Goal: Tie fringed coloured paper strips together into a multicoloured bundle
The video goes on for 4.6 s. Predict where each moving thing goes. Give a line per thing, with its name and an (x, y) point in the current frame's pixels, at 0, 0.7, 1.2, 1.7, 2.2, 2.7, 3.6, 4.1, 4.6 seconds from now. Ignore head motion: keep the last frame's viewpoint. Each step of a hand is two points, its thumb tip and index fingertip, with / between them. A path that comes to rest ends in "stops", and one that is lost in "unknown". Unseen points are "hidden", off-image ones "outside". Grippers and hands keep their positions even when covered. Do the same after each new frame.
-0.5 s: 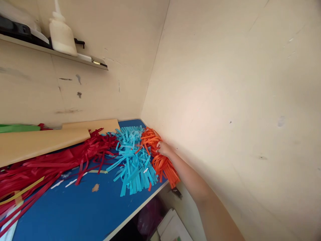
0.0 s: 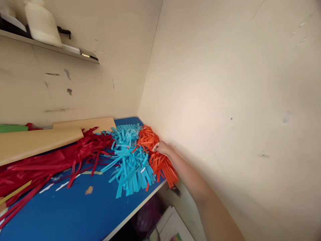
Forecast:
orange fringed paper strip: hidden hidden hidden (154, 141) (155, 139) (144, 108) outside hidden outside
right hand: (153, 149)/(155, 148) (157, 142)/(155, 140) (151, 154)/(155, 152) (157, 143)/(156, 144) (157, 136)/(157, 136) (138, 86)/(136, 91) outside unknown

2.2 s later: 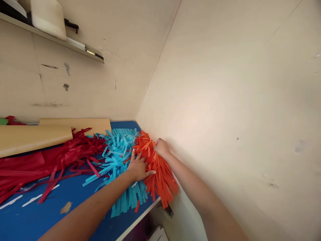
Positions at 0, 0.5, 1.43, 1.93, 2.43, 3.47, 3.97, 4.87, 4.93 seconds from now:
orange fringed paper strip: (153, 147) (146, 115) outside hidden outside outside outside outside outside
left hand: (156, 170)/(149, 166) (149, 162)/(147, 160) outside unknown
right hand: (155, 144)/(155, 144) (144, 91)/(141, 96) unknown

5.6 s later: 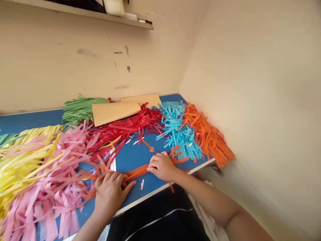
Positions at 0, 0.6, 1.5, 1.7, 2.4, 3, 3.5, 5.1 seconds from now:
orange fringed paper strip: (136, 173) (140, 169) (138, 174) (138, 175) (138, 174) (138, 174) (138, 173) (140, 222)
left hand: (133, 180)/(126, 179) (128, 172)/(124, 174) (124, 183)/(128, 182) (127, 183)/(126, 183) (130, 179)/(134, 177) (134, 176)/(135, 176) (124, 184)/(126, 182) unknown
right hand: (147, 168)/(150, 171) (150, 161)/(154, 159) (149, 169)/(151, 169) (150, 169)/(154, 168) (144, 171)/(146, 172) (141, 170)/(144, 169) (150, 168)/(152, 167) (134, 215)/(140, 203)

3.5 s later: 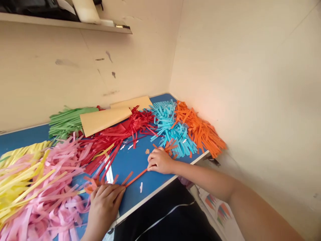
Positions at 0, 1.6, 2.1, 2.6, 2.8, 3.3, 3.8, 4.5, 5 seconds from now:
orange fringed paper strip: (136, 178) (139, 225) (130, 223) (123, 222) (130, 221) (142, 207) (140, 214) (139, 211) (143, 209)
thin white ribbon: (165, 216) (165, 216) (165, 216) (165, 216) (165, 216) (162, 224) (158, 225) stops
right hand: (147, 170)/(149, 170) (132, 219)/(138, 207) (125, 150)/(124, 151) (134, 140)/(131, 141) (138, 186)/(138, 185) (152, 195)/(148, 195) (152, 199)/(149, 200) (150, 200)/(151, 194) (151, 199)/(149, 194)

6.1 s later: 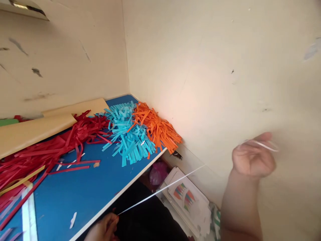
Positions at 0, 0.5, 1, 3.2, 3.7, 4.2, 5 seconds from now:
thin white ribbon: (181, 179) (166, 188) (74, 236) (142, 154) stops
right hand: (255, 141)/(262, 138) (203, 159)/(196, 159) (89, 237)/outside (122, 127)/(124, 125) (123, 123)/(126, 122) (124, 125)/(127, 125) (123, 122)/(124, 123)

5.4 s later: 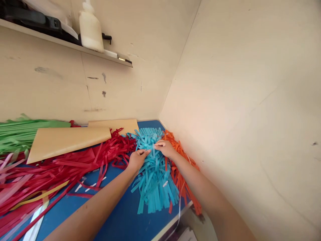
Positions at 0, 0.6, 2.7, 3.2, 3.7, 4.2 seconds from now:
light blue fringed paper strip: (152, 149) (162, 112) outside outside outside outside
left hand: (150, 152)/(147, 154) (140, 148)/(136, 142) outside outside outside outside
right hand: (154, 146)/(153, 148) (161, 111)/(158, 112) unknown

